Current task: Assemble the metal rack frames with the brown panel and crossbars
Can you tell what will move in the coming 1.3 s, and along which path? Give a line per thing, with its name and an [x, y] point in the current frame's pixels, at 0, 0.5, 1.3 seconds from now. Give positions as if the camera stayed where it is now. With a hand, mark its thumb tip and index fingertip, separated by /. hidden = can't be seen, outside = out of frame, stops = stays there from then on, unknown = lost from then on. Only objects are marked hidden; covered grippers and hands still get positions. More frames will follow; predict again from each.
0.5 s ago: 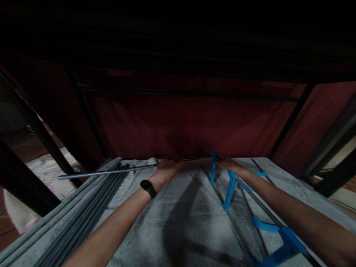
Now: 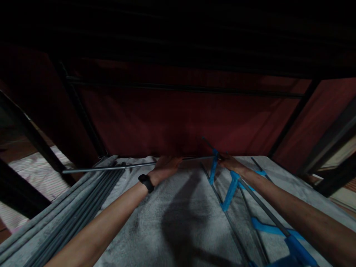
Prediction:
gray metal crossbar: [145, 165] [149, 159] [157, 166]
left hand: [181, 162]/[182, 162] [183, 158]/[184, 158] [165, 168]/[176, 156]

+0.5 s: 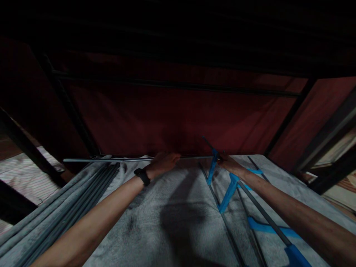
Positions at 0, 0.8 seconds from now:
gray metal crossbar: [143, 159] [152, 167]
left hand: [179, 158]/[180, 158] [160, 168]/[171, 156]

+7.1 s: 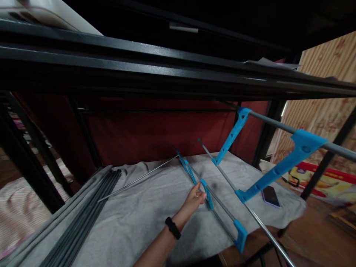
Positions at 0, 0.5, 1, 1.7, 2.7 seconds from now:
metal rack side frame with blue brackets: hidden [191, 173] [117, 229] [70, 206] [32, 231]
gray metal crossbar: [143, 177] [143, 177] [143, 177] [143, 177] [152, 173]
left hand: [207, 194]/[201, 183] [176, 198]/[176, 191] [85, 192]/[96, 187] [49, 210]/[49, 203] outside

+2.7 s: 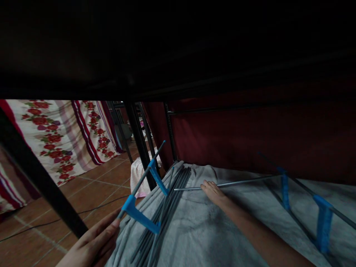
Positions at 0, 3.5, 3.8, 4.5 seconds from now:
metal rack side frame with blue brackets: [142, 217] [176, 200] [178, 208] [180, 208]
gray metal crossbar: [228, 185] [233, 171] stops
left hand: [123, 225]/[123, 211] [168, 186]/[170, 185] [166, 196]/[167, 190] [182, 176]/[182, 173]
right hand: [207, 189]/[202, 190] [218, 174]/[212, 172] [217, 175]/[212, 173] [214, 175]/[208, 173]

